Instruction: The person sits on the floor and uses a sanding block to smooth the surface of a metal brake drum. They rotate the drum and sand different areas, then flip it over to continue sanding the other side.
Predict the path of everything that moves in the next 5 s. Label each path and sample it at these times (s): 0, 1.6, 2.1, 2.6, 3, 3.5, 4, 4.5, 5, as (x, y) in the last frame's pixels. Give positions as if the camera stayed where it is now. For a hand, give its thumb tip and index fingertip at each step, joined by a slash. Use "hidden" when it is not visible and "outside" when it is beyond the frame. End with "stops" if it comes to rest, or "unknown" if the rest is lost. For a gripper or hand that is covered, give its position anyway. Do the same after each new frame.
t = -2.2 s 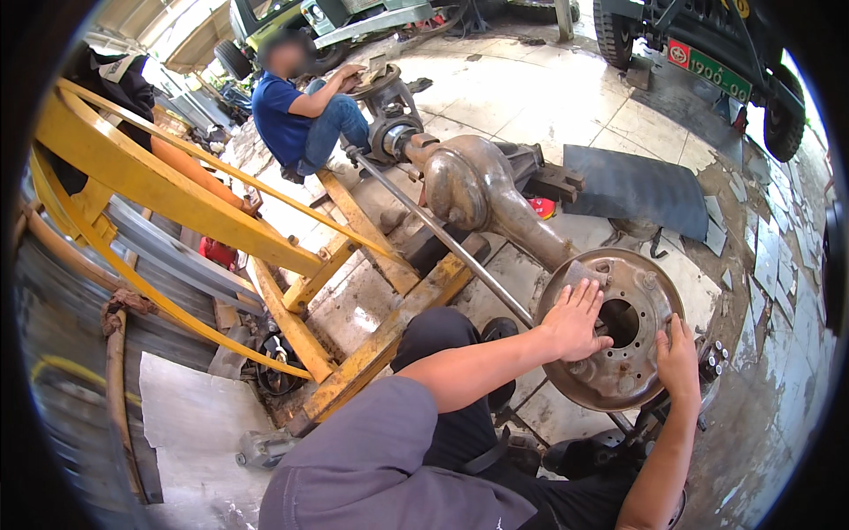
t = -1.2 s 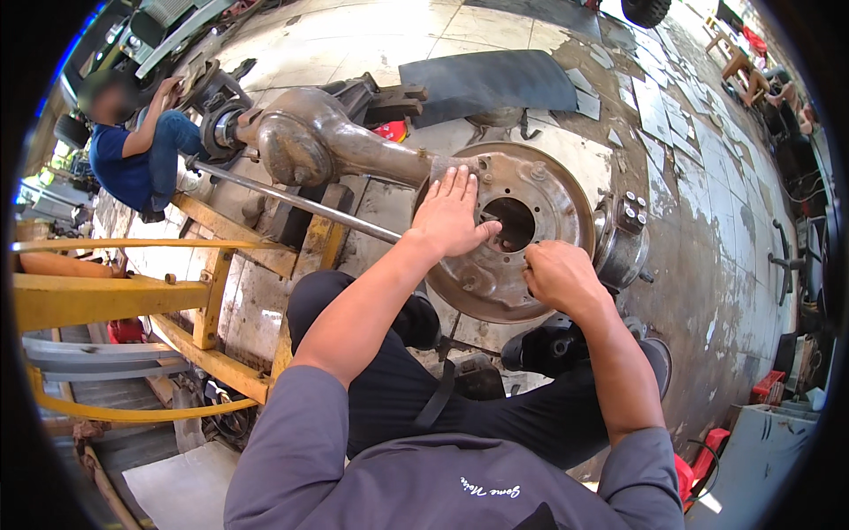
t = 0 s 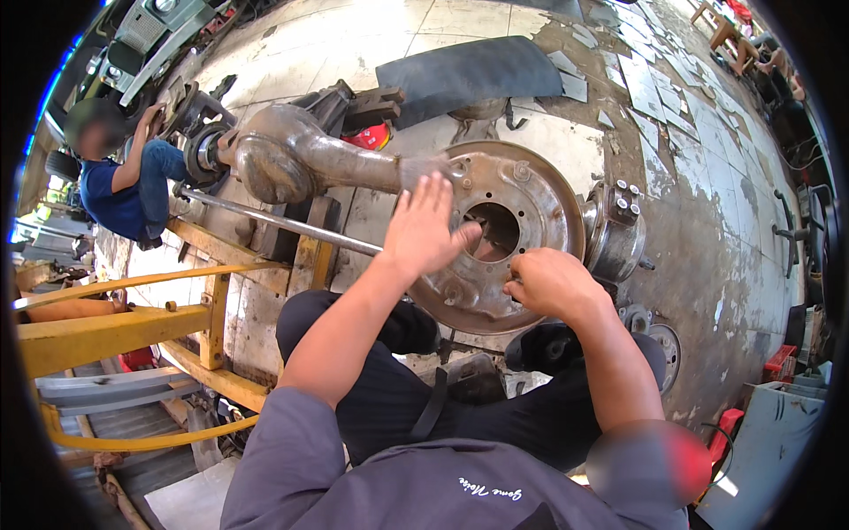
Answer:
piece of sandpaper: (424, 175) hidden hidden (432, 183) (430, 160) (441, 179) (435, 176) (424, 170) (441, 182)

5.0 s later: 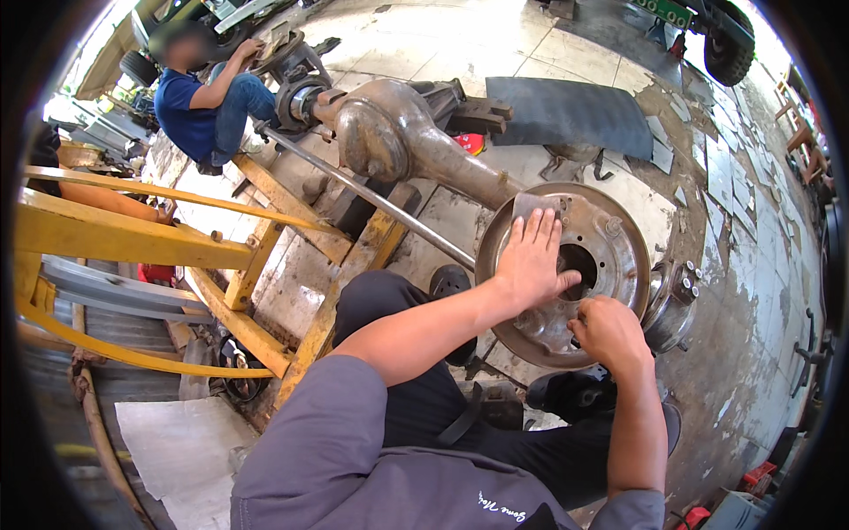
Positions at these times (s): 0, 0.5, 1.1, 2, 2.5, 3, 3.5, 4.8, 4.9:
piece of sandpaper: (536, 209) (525, 192) (512, 200) (529, 199) (529, 191) (529, 184) (529, 178) (550, 174) (550, 176)
left hand: (578, 269)/(550, 211) (569, 257)/(544, 199) (561, 266)/(530, 209) (560, 265)/(547, 211) unknown

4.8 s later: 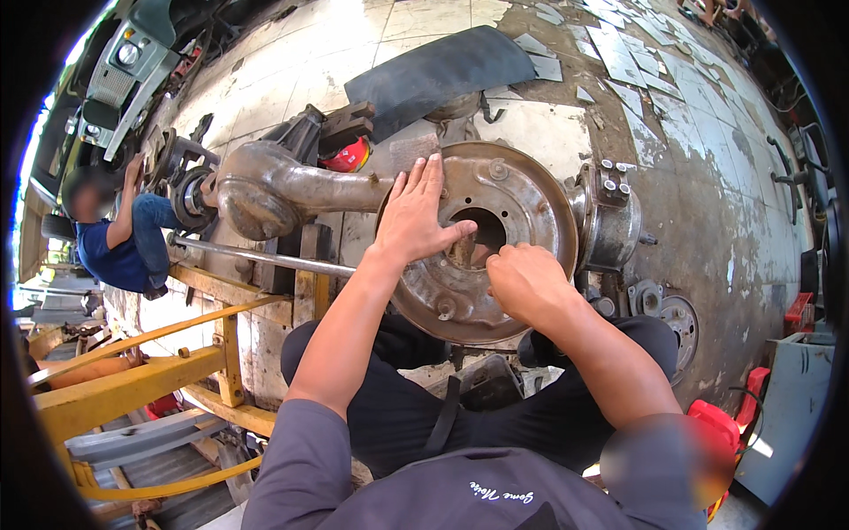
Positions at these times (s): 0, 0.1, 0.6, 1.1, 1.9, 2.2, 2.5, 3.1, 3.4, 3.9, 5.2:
round metal brake backing plate: (476, 241) (477, 241) (476, 241) (474, 242) (472, 244) (474, 241) (471, 244) (454, 250) stops
piece of sandpaper: (415, 154) (417, 155) (400, 170) (399, 203) (427, 228) (430, 256) (435, 265) (451, 165) (450, 164) (461, 157) (455, 154)
left hand: (472, 231)/(432, 158) (475, 229)/(433, 157) (463, 231)/(422, 174) (437, 241)/(435, 204) (404, 216)/(393, 180) (418, 237)/(416, 203) (406, 220)/(387, 180) (376, 211)/(354, 182) stops
right hand: (503, 288)/(505, 279) (511, 285)/(506, 280) (511, 287)/(507, 283) (500, 292)/(512, 283) (489, 267)/(468, 230) (478, 272)/(436, 241) (472, 275)/(443, 254) (429, 201)/(448, 166) (427, 201)/(448, 166) (432, 190)/(456, 158) (436, 194)/(444, 157)

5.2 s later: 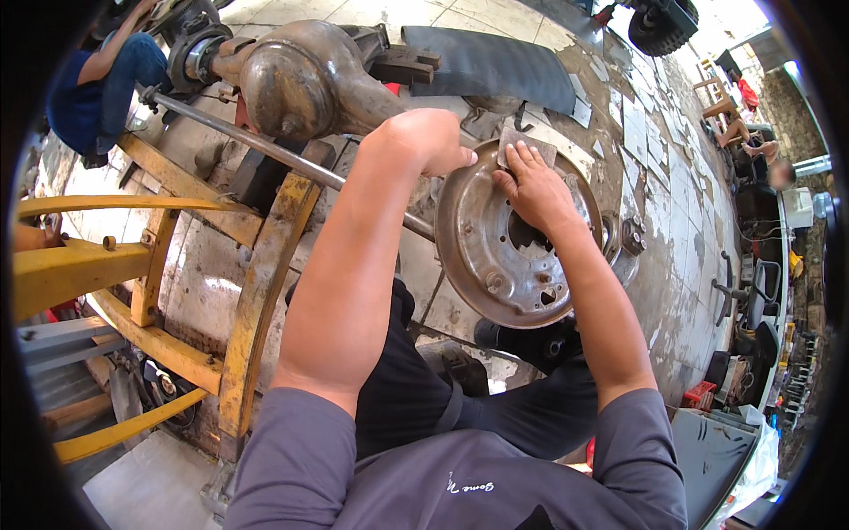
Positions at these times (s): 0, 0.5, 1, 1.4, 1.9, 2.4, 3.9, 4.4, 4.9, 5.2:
piece of sandpaper: (527, 150) (523, 153) (535, 141) (541, 152) (522, 149) (544, 155) (532, 147) (516, 152) (519, 130) (567, 184)
left hand: (470, 162)/(443, 126) (470, 162)/(446, 125) (469, 161)/(445, 125) (471, 163)/(448, 131) (466, 165)/(442, 137) (466, 166)/(444, 136) (470, 163)/(447, 134) (473, 164)/(449, 133) (474, 164)/(451, 139) (512, 200)/(494, 171)
right hand: (495, 174)/(510, 146) (487, 181)/(503, 152) (509, 152)/(522, 143) (501, 172)/(525, 151) (518, 151)/(534, 145) (502, 165)/(514, 147) (493, 187)/(503, 153) (503, 169)/(514, 145) (522, 144)/(527, 139) (590, 168)/(580, 182)

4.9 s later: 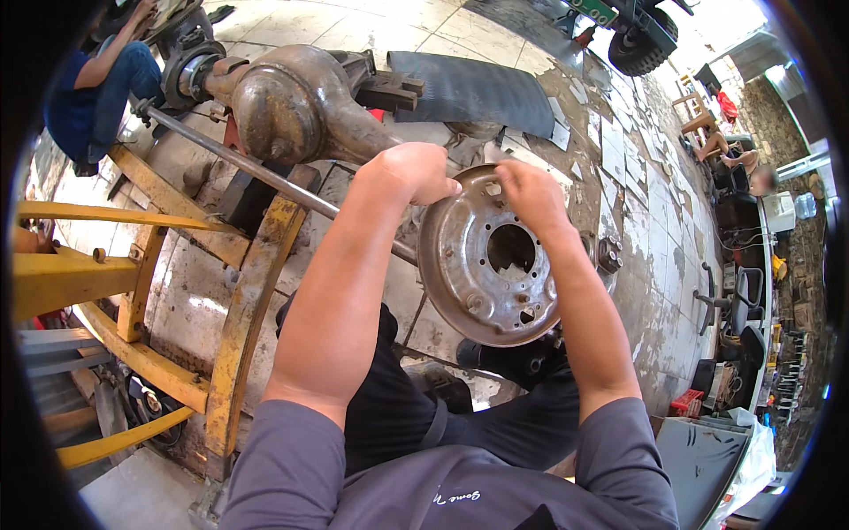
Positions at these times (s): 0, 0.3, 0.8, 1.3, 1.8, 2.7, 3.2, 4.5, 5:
piece of sandpaper: (497, 156) (543, 207) (533, 228) (539, 212) (521, 191) (510, 184) (521, 199) stops
left hand: (454, 190)/(432, 166) (490, 225)/(473, 197) (544, 242)/(530, 235) (506, 187)/(495, 168) (488, 174)/(472, 144) (457, 198)/(436, 169) (457, 198)/(437, 171) (453, 202)/(430, 182) (453, 199)/(431, 177)
right hand: (500, 170)/(505, 165) (565, 191)/(555, 205) (552, 255)/(549, 232) (533, 240)/(534, 209) (488, 228)/(516, 192) (480, 219)/(508, 179) (484, 245)/(513, 198) stops

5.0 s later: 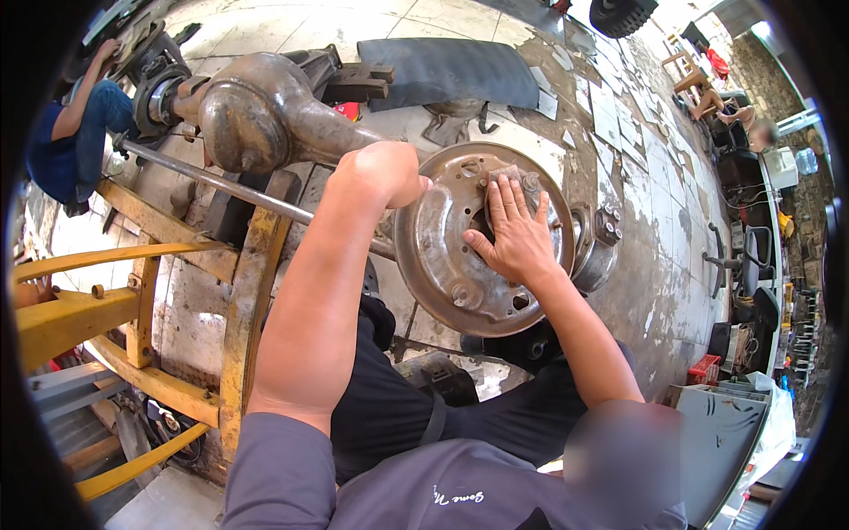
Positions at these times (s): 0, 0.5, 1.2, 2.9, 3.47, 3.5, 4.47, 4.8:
piece of sandpaper: (503, 178) (500, 176) (488, 157) (493, 152) (496, 158) (497, 158) (502, 179) (502, 181)
right hand: (465, 229)/(496, 180) (465, 225)/(494, 177) (457, 218)/(490, 162) (461, 220)/(490, 160) (499, 185)/(500, 175) (502, 183)/(504, 176) (468, 223)/(492, 179) (481, 214)/(491, 180)

